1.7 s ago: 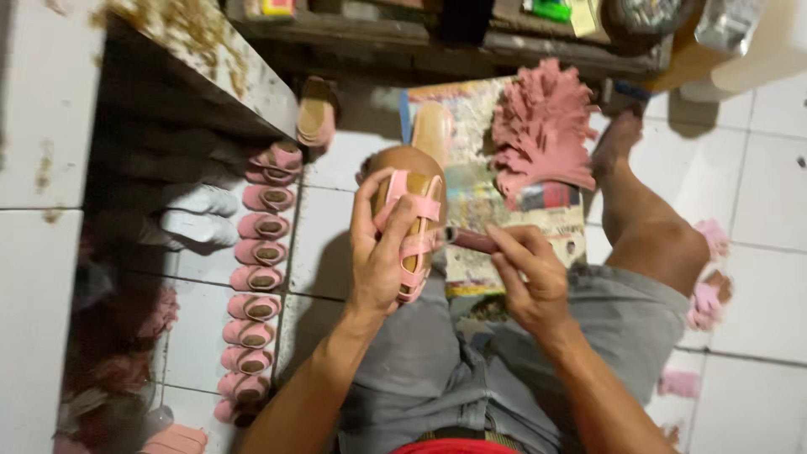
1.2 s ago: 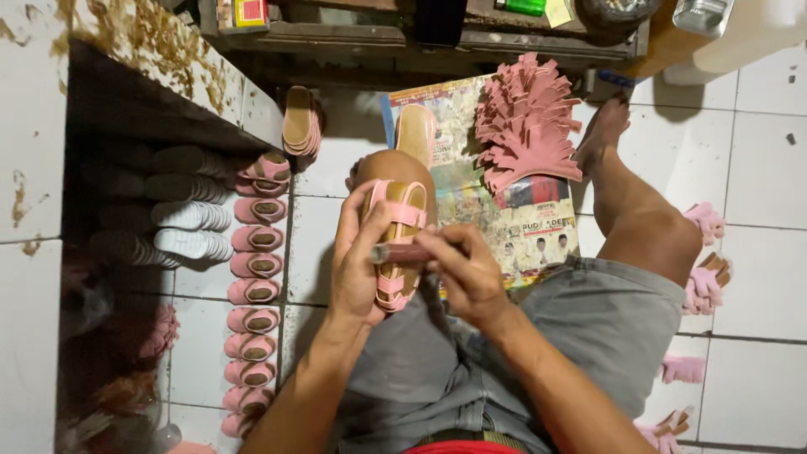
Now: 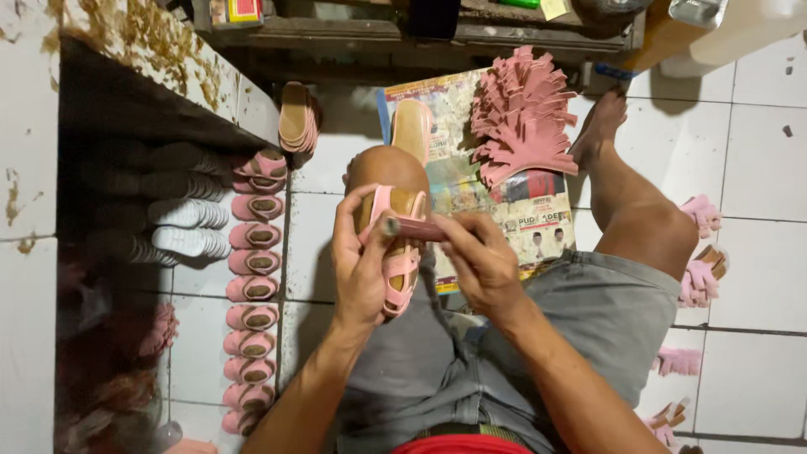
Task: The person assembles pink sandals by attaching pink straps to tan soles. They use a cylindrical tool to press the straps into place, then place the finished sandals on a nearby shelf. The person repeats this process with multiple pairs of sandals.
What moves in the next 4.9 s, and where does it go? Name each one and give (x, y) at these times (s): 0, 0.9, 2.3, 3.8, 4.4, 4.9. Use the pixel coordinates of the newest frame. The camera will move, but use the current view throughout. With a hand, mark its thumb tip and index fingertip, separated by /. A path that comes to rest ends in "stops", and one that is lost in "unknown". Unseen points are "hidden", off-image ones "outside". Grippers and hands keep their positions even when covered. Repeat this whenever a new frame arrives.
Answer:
pink strapped sandal on a last: (396, 250) (396, 247) (384, 244) (388, 248) (422, 280) (453, 250)
dark red cylindrical tool: (419, 230) (453, 241) (430, 244) (435, 223) (498, 234) (520, 371)
left hand: (391, 217)/(376, 186) (394, 221)/(378, 191) (360, 203)/(368, 184) (367, 209)/(377, 192) (440, 248)/(431, 205) (372, 185)/(465, 196)
right hand: (454, 248)/(447, 221) (432, 268)/(436, 250) (440, 255)/(432, 230) (447, 236)/(440, 210) (469, 265)/(460, 261) (467, 290)/(493, 256)

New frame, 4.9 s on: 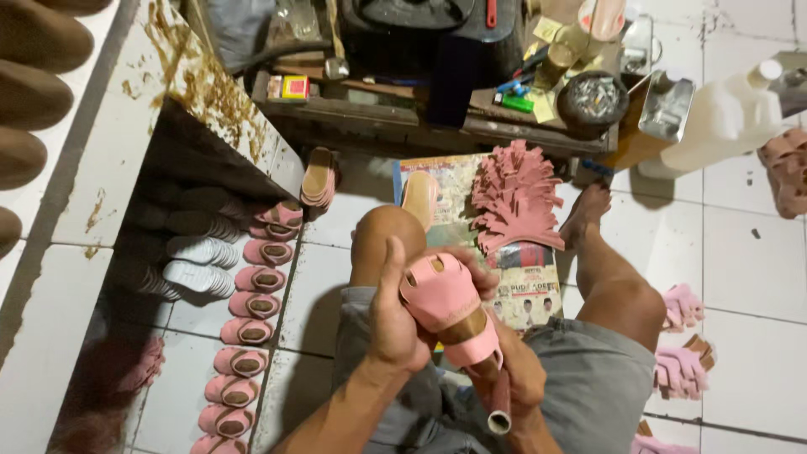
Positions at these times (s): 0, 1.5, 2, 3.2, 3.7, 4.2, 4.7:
pink strapped sandal on a last: (450, 309) (335, 309) (265, 255) (252, 240) stops
dark red cylindrical tool: (501, 399) (453, 272) (462, 268) stops
pale wooden shoe last: hidden hidden hidden hidden hidden outside (238, 330)
brown wooden shoe last: hidden hidden hidden hidden outside outside (93, 338)
left hand: (388, 242)/(464, 259) (297, 292)/(305, 282) (256, 211)/(213, 248) (266, 341)/(278, 357) outside outside (187, 387)/(156, 342)
right hand: (461, 348)/(486, 317) (471, 284)/(483, 260) (498, 232)/(512, 210) unknown

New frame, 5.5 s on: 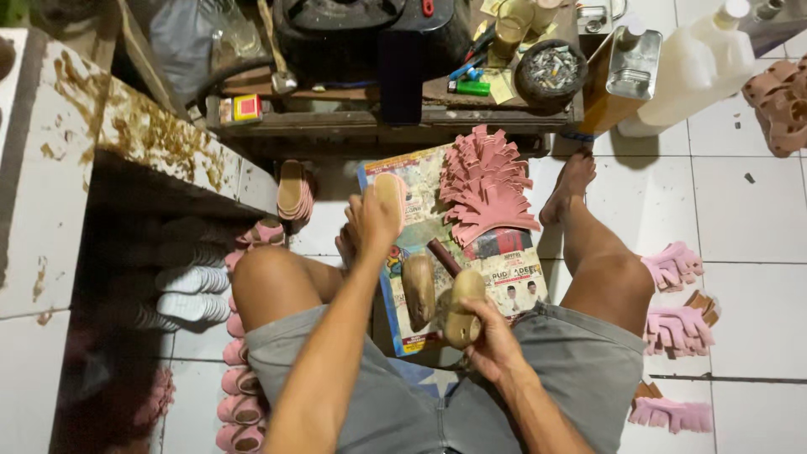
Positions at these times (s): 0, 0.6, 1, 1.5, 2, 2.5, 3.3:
pale wooden shoe last: (464, 308) (470, 293) (448, 286) (479, 311) (447, 281) (530, 422) (492, 321)
tan insole with pink edge: (388, 201) (393, 206) (420, 260) (463, 278) (495, 322) (532, 372) (485, 280)
left hand: (385, 198)/(375, 183) (378, 209)/(383, 205) (424, 302)/(402, 256) (500, 365)/(446, 260) (464, 305)/(427, 243) outside/(538, 361) (514, 377)/(467, 271)
right hand: (465, 295)/(461, 284) (480, 290)/(463, 280) (451, 320)/(473, 271) (489, 356)/(517, 317) (471, 340)/(494, 288) (569, 384)/(521, 367) (507, 363)/(529, 331)

